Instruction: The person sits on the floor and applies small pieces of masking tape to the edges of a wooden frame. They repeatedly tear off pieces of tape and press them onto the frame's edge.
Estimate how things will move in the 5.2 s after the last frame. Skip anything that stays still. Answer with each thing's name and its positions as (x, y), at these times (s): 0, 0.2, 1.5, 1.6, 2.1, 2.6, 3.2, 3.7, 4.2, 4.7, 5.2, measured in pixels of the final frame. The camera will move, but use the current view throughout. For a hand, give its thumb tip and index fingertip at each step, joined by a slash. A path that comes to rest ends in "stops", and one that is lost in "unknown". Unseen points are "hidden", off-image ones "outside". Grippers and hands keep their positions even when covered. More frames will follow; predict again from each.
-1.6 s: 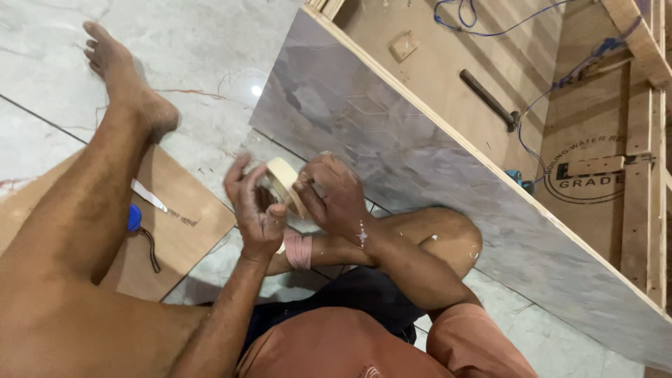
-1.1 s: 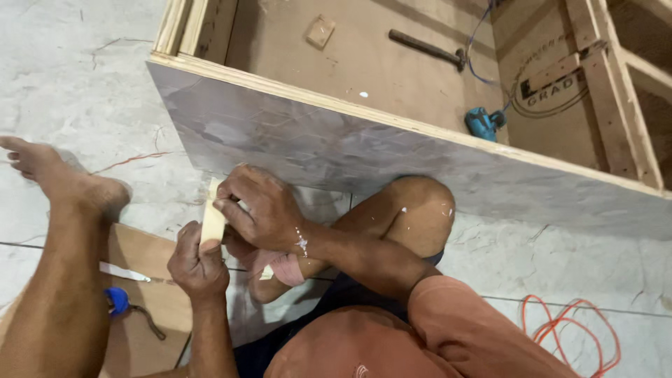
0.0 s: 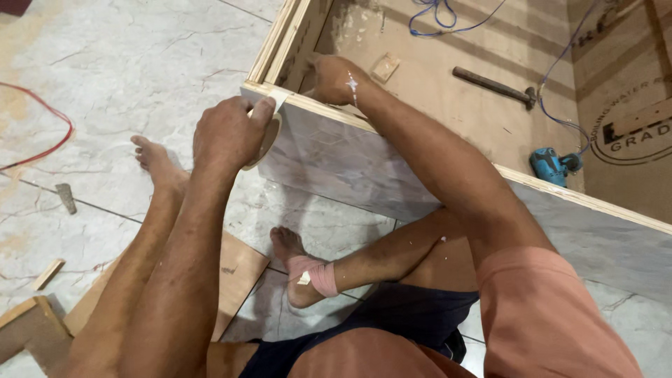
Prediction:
roll of masking tape: (264, 141) (265, 144) (292, 150) (308, 158) (293, 151) (309, 129) (301, 161) (300, 168) (310, 164) (356, 189) (332, 233)
left hand: (270, 101)/(257, 118) (266, 102)/(258, 111) (274, 111)/(287, 117) (284, 123)/(298, 128) (293, 160)/(290, 137) (321, 127)/(305, 127) (300, 119)/(303, 133) (300, 125)/(302, 143) (299, 125)/(306, 129) (339, 165)/(343, 161) (336, 247)/(332, 218)
right hand: (297, 90)/(305, 69) (296, 95)/(291, 81) (278, 103)/(296, 85) (279, 106)/(295, 88) (312, 147)/(314, 116) (321, 98)/(333, 105) (316, 119)/(312, 103) (313, 129)/(301, 93) (307, 121)/(298, 73) (325, 140)/(294, 79) (342, 236)/(341, 217)

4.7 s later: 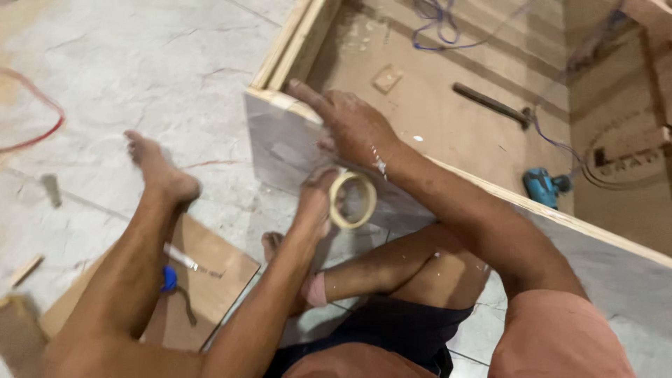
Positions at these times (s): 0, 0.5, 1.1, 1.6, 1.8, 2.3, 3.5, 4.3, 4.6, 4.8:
roll of masking tape: (352, 200) (325, 244) (337, 199) (343, 191) (344, 191) (343, 197) (346, 198) (367, 205) (376, 206) (377, 206)
left hand: (336, 175)/(341, 171) (329, 257)/(326, 228) (347, 200)/(330, 174) (351, 151)/(344, 170) (348, 154)/(344, 162) (344, 161)/(345, 174) (353, 220)/(348, 181) (378, 198)/(365, 188) (384, 172)/(378, 178) (383, 173)/(376, 178)
right hand: (324, 150)/(297, 88) (335, 247)/(336, 227) (357, 185)/(367, 184) (351, 134)/(360, 130) (353, 129)/(351, 107) (356, 165)/(350, 114) (374, 213)/(389, 163) (385, 185)/(392, 177) (391, 138)/(400, 127) (379, 150)/(384, 125)

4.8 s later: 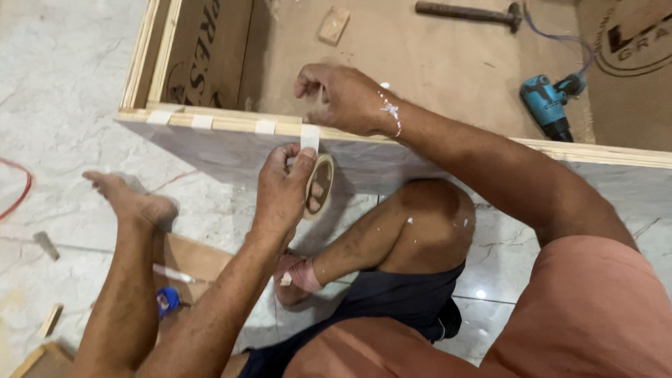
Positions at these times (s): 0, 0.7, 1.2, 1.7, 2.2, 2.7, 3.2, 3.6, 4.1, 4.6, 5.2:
roll of masking tape: (318, 185) (321, 187) (336, 183) (315, 194) (353, 195) (367, 192) (369, 197) (370, 192) (394, 190) (350, 205) (391, 200)
left hand: (311, 148)/(312, 153) (314, 151)/(321, 161) (309, 147)/(322, 148) (322, 200)/(314, 171) (361, 197)/(349, 171) (360, 154)/(359, 163) (357, 158)/(366, 168) (363, 150)/(372, 160) (362, 155)/(373, 154) (364, 220)/(354, 182) (398, 180)/(389, 176)
right hand: (306, 121)/(302, 90) (329, 148)/(303, 108) (316, 140)/(291, 95) (330, 180)/(323, 105) (364, 175)/(361, 147) (352, 126)/(351, 92) (376, 158)/(353, 123) (366, 152)/(346, 101) (363, 153)/(337, 107) (377, 206)/(390, 138) (401, 156)/(410, 141)

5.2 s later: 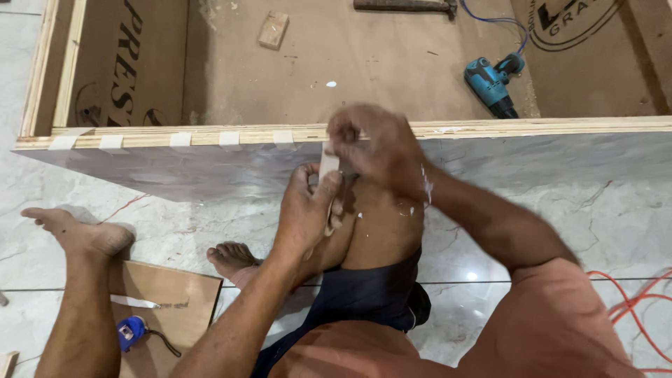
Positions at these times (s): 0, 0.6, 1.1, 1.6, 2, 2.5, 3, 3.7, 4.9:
roll of masking tape: (331, 194) (341, 192) (339, 194) (353, 188) (345, 209) (338, 190) (368, 192) (367, 194) (397, 190)
left hand: (335, 174)/(330, 172) (326, 161)/(331, 161) (329, 159)/(337, 175) (328, 153)/(339, 153) (326, 178)/(336, 175) (356, 217)/(348, 169) (366, 152)/(368, 164) (352, 164)/(363, 172) (378, 156)/(386, 157)
right hand: (330, 150)/(337, 134) (326, 142)/(308, 112) (345, 155)/(319, 121) (331, 149)/(313, 113) (336, 149)/(309, 91) (357, 190)/(357, 144) (353, 119)/(359, 99) (369, 159)/(340, 115) (367, 124)/(339, 81)

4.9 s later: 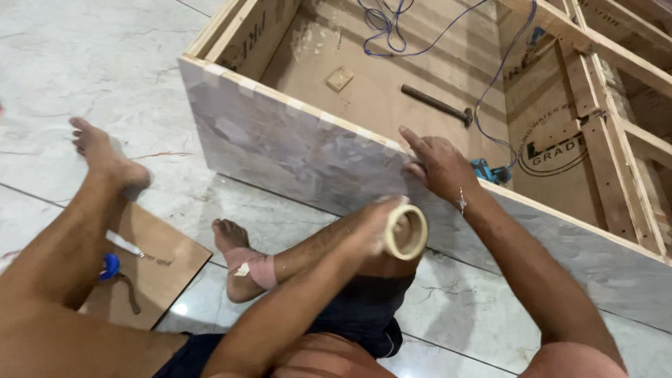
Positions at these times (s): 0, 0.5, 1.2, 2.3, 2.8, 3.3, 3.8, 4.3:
roll of masking tape: (405, 231) (195, 231) (379, 129) (384, 162) (377, 175) (368, 189) (278, 235) (275, 237)
left hand: (400, 198)/(405, 202) (169, 219)/(171, 211) (380, 169)/(391, 136) (389, 172)/(386, 152) unknown
right hand: (407, 167)/(403, 128) (473, 213)/(532, 194) outside outside/(436, 373) (455, 374)/(472, 368) (483, 346)/(499, 337) (311, 216)/(303, 217) (320, 195)/(314, 193)

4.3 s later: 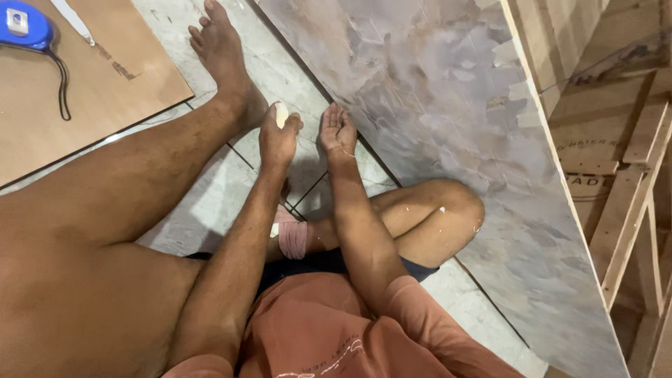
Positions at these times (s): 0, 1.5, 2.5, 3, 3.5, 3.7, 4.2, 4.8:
roll of masking tape: (280, 114) (291, 126) (294, 117) (285, 118) (288, 108) (296, 105) (296, 110) (284, 106)
left hand: (297, 106)/(281, 92) (311, 130)/(295, 105) (310, 104)/(314, 114) (302, 101)/(304, 111) (309, 89)/(314, 100) (321, 76)/(322, 87) (318, 77)/(319, 88) (316, 74)/(308, 85)
right hand: (351, 95)/(344, 88) (299, 102)/(291, 96) (310, 80)/(303, 79) (310, 82)/(298, 75) (326, 106)/(307, 98) (320, 97)/(309, 90) (326, 87)/(316, 71) (337, 94)/(322, 73)

